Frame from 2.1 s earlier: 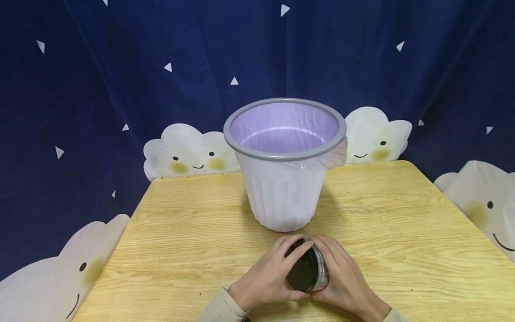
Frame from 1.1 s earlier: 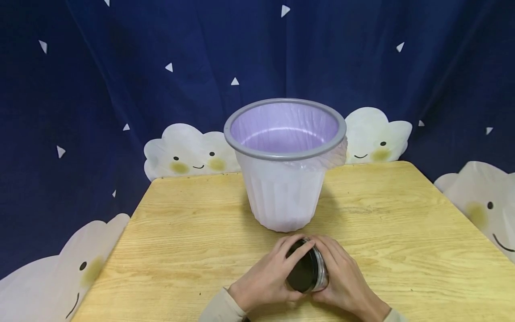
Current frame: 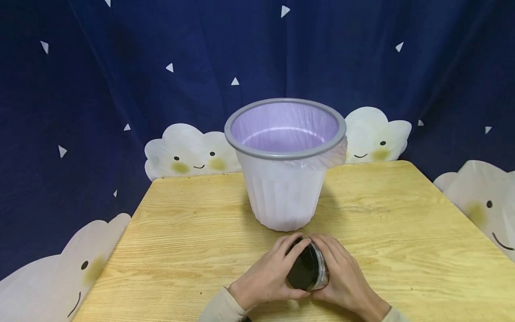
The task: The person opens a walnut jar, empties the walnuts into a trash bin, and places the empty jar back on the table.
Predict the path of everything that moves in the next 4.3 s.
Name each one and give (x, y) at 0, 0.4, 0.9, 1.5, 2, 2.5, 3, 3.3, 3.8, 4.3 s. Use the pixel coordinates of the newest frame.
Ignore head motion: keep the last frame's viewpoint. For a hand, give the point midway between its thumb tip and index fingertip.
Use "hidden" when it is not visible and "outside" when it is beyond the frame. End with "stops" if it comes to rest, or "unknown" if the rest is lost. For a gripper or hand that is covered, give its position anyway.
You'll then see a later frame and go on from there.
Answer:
clear jar of walnuts: (318, 265) (317, 264) (317, 263) (318, 264) (318, 263) (319, 262) (319, 261) (320, 258) (321, 255) (321, 253)
right hand: (311, 265) (310, 264) (311, 264) (311, 264) (312, 263) (313, 262) (314, 260) (316, 257) (320, 254) (322, 252)

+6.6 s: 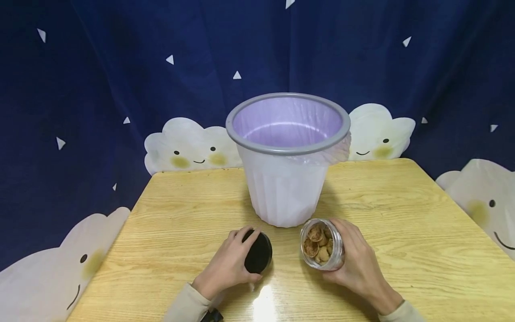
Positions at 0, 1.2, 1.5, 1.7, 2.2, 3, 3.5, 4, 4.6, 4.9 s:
black round jar lid: (256, 251) (244, 271) stops
clear jar of walnuts: (323, 245) (329, 238) (331, 237) (331, 237) (332, 236) (334, 236) (334, 236) (338, 236) (348, 214) (356, 194)
left hand: (264, 251) (256, 274) (256, 274) (256, 274) (246, 225) (228, 156) (231, 137) (236, 128) stops
right hand: (327, 245) (333, 238) (335, 238) (335, 238) (336, 237) (337, 236) (339, 237) (342, 236) (354, 216) (360, 195)

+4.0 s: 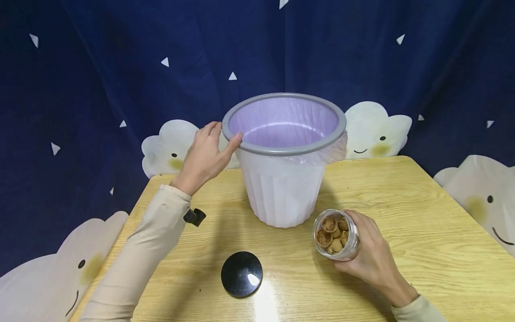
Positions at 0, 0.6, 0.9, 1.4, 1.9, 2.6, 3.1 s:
clear jar of walnuts: (336, 235) (346, 214) (353, 193) (361, 178) (366, 175) (369, 160) (374, 149)
right hand: (340, 235) (351, 215) (358, 194) (365, 179) (369, 173) (375, 161) (379, 150)

